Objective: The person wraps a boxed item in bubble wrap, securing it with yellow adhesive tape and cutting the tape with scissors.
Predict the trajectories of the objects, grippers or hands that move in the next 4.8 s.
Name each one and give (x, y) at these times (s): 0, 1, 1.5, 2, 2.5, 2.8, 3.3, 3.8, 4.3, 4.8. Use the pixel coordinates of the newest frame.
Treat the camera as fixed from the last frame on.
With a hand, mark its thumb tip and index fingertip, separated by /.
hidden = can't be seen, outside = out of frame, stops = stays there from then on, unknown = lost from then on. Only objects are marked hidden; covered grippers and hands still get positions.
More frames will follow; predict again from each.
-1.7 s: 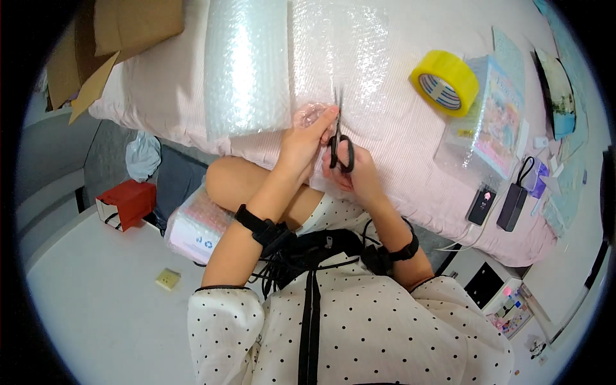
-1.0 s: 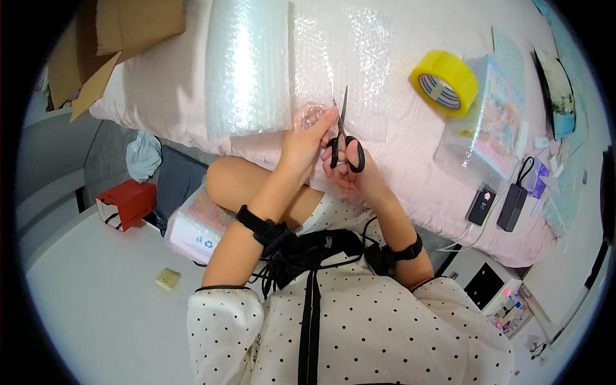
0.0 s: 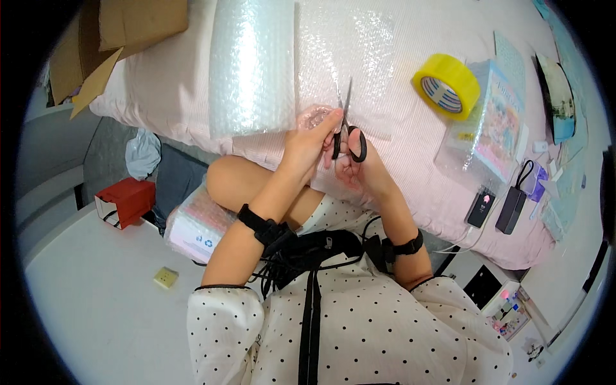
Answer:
cut sheet of bubble wrap: (372, 72) (372, 72) (372, 72) (372, 72) (372, 72) (372, 72) (372, 72) (377, 86) (387, 82) (385, 73)
left hand: (339, 112)/(335, 125) (340, 109)/(334, 109) (339, 107)/(335, 109) (339, 110)/(338, 115) (341, 104)/(337, 110) (340, 105)/(339, 113) (342, 108)/(341, 122) (367, 73)/(378, 66) (386, 84)/(392, 76) (403, 77)/(399, 67)
right hand: (349, 130)/(330, 147) (350, 124)/(329, 146) (343, 125)/(331, 142) (347, 120)/(337, 145) (362, 120)/(333, 142) (347, 121)/(335, 142) (349, 123)/(339, 145) (350, 131)/(341, 155) (349, 138)/(344, 157) (343, 129)/(344, 147)

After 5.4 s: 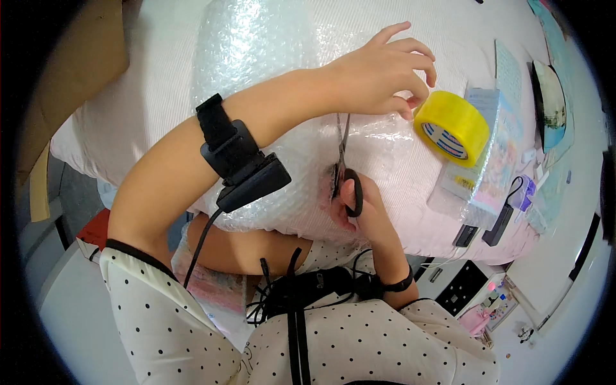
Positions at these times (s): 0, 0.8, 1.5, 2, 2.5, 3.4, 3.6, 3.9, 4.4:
black-handled scissors: (343, 168) (348, 142) (350, 129) (351, 65) (350, 62) (355, 64) (353, 62) (355, 59) (356, 52)
cut sheet of bubble wrap: (380, 125) (382, 120) (382, 118) (376, 43) (381, 40) (383, 46) (381, 43) (386, 45) (388, 46)
left hand: (405, 111)/(402, 102) (408, 108)/(405, 100) (406, 106)/(406, 100) (417, 113)/(422, 107) (424, 114)/(429, 106) (419, 107)/(420, 105) (424, 106)/(426, 102) (419, 108)/(421, 103) (421, 112)/(421, 106)
right hand: (335, 178)/(331, 197) (341, 140)/(335, 167) (336, 112)/(333, 146) (342, 117)/(339, 139) (339, 113)/(342, 131) (354, 92)/(350, 98) (356, 92)/(353, 97) (353, 86)/(350, 92) (353, 86)/(349, 91)

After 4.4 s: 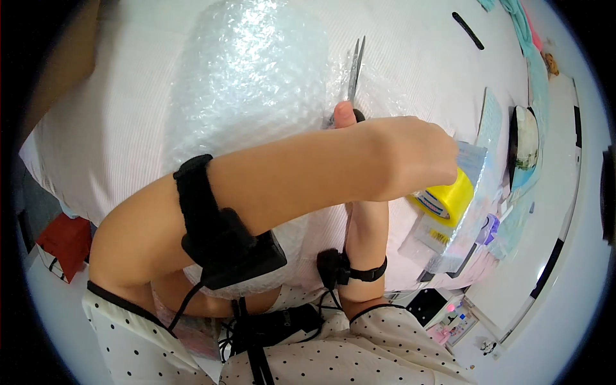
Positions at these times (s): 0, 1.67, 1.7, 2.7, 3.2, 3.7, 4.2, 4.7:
black-handled scissors: (352, 93) (399, 91) stops
cut sheet of bubble wrap: (393, 100) hidden hidden (130, 376) (143, 284) (172, 294) (192, 315) (199, 299)
bubble-wrapped box with recycling symbols: (187, 321) (187, 321) (187, 321) (187, 321) (189, 259) (182, 282) (185, 302) (189, 313)
right hand: (343, 133)/(336, 136) (473, 143)/(457, 126) (498, 166)/(470, 133) unknown

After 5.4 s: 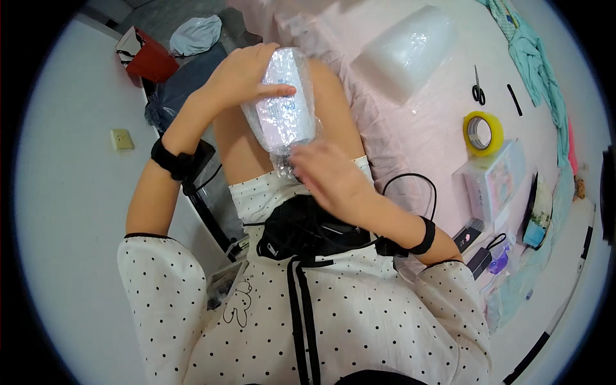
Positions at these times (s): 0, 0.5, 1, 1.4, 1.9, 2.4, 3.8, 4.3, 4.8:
bubble wrap roll: (406, 55) (406, 55) (406, 55) (406, 55) (406, 55) (406, 55) (406, 55) (406, 55) (417, 36)
cut sheet of bubble wrap: (288, 111) (305, 75) (447, 103) (447, 108) (447, 108) (447, 108) (428, 150) (433, 140) (430, 135)
bubble-wrapped box with recycling symbols: (283, 103) (274, 97) (279, 96) (278, 96) (275, 94) (272, 101) (284, 81) stops
left hand: (289, 91)/(277, 47) (206, 44)/(215, 35) (254, 91)/(242, 63) (254, 92)/(249, 62) (243, 76)/(238, 55) (258, 85)/(231, 49) (424, 101)/(423, 95) (435, 97)/(422, 78) (398, 58)/(417, 16)
right hand: (302, 185)/(296, 156) (357, 123)/(337, 98) (443, 104)/(448, 85) (296, 90)/(297, 62) (292, 61)/(291, 57) (438, 98)/(454, 86) (417, 217)/(418, 188) (484, 146)/(506, 134) (486, 149)/(505, 141)

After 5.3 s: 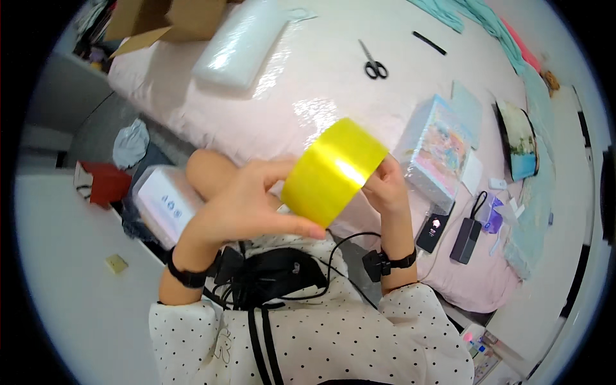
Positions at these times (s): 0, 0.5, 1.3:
yellow tape roll: (334, 173) (216, 271) (266, 247)
left hand: (318, 229)/(319, 177) (239, 320)/(224, 294) (277, 283)/(274, 255)
right hand: (353, 174)/(355, 129) (241, 272)/(221, 248) (275, 250)/(272, 227)

